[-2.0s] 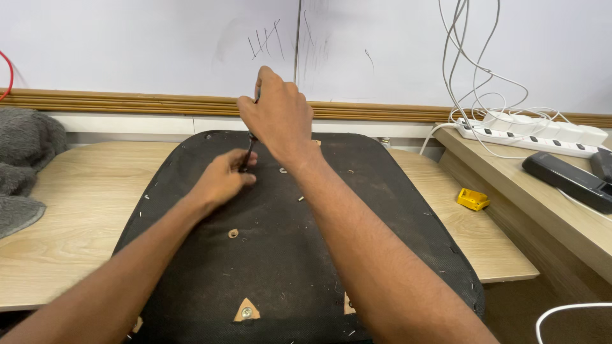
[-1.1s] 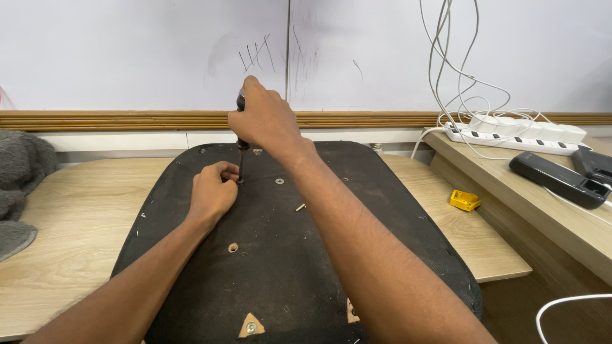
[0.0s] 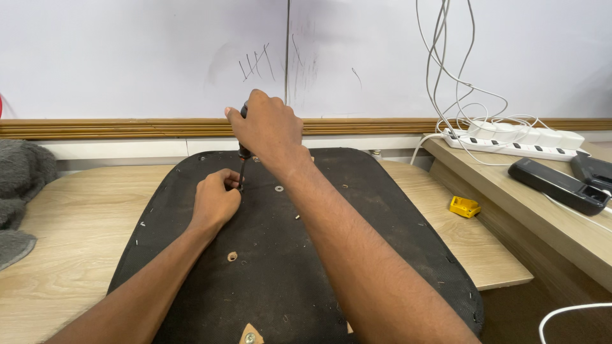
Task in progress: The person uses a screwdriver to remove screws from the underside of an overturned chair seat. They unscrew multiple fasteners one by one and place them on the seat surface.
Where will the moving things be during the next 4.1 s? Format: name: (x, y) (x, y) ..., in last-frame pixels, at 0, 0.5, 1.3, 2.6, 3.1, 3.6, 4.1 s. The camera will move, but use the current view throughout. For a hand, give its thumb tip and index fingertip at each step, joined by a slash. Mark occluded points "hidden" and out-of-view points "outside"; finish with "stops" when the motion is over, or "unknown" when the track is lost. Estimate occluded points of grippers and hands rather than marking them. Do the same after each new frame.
left hand: (229, 195)/(239, 180) (228, 195)/(240, 179) (231, 193)/(241, 181) (229, 190)/(237, 179) (243, 193)/(249, 181) (235, 197)/(239, 183) (235, 198)/(236, 176)
right hand: (230, 113)/(251, 123) (240, 116)/(253, 120) (249, 119)/(260, 121) (249, 130)/(251, 115) (249, 122)/(257, 121) (243, 123)/(259, 116) (239, 118)/(258, 118)

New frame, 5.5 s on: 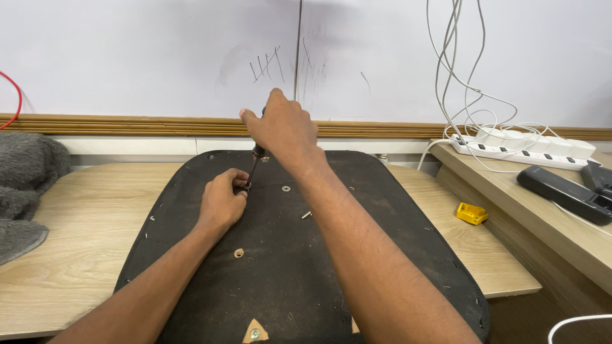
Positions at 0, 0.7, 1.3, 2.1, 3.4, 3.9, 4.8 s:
right hand: (250, 118)/(272, 115) (260, 120)/(275, 121) (264, 121)/(275, 120) (243, 121)/(264, 116) (257, 118)/(274, 124) (253, 124)/(271, 118) (253, 118)/(275, 113)

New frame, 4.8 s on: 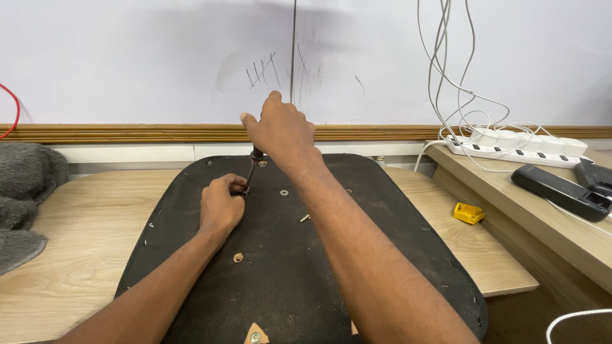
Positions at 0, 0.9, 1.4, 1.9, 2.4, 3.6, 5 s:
right hand: (250, 122)/(271, 116) (261, 131)/(257, 114) (261, 123)/(263, 119) (251, 118)/(248, 119) (249, 122)/(265, 108) (250, 117)/(262, 121) (271, 122)/(281, 124)

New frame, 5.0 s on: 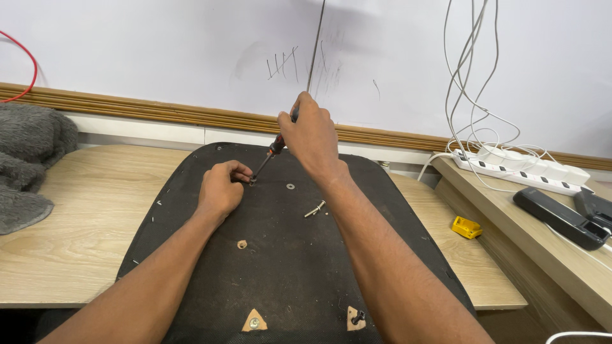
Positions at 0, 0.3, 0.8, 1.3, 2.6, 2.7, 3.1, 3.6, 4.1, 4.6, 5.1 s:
black-handled screwdriver: (277, 144) (272, 144) (273, 146) (259, 148) (261, 151) (262, 149) stops
right hand: (284, 113)/(294, 117) (270, 110)/(291, 113) (276, 116)/(294, 116) (256, 116)/(274, 107) (254, 120)/(277, 115) (255, 119)/(275, 122) (258, 117)/(278, 113) (267, 121)/(270, 113) (271, 119)/(277, 112) (269, 115)/(276, 117) (257, 109)/(280, 113)

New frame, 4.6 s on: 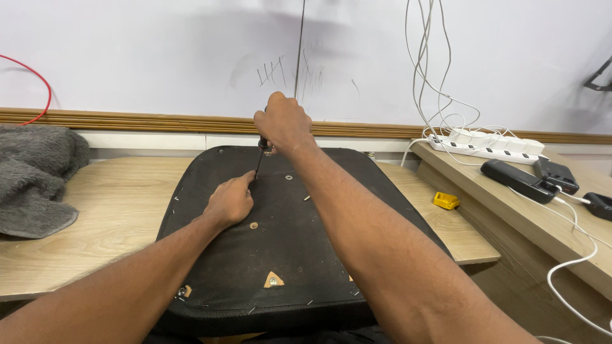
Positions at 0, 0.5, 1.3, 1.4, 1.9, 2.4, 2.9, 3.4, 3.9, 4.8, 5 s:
right hand: (266, 116)/(271, 117) (256, 110)/(275, 114) (265, 113)/(278, 114) (270, 120)/(274, 114) (273, 121)/(279, 116) (267, 118)/(280, 115) (256, 113)/(274, 110) (265, 117)/(278, 107) (270, 123)/(277, 113) (269, 115)/(271, 112) (264, 114)/(284, 109)

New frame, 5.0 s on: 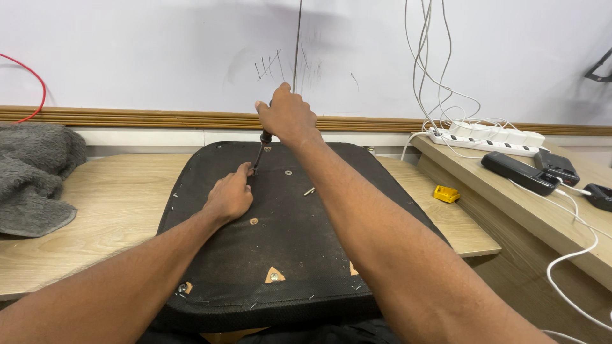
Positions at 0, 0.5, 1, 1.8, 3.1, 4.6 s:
right hand: (262, 108)/(282, 103) (263, 109)/(282, 104) (262, 107)/(287, 102) (263, 111)/(284, 94) (271, 113)/(281, 107) (266, 107)/(267, 102)

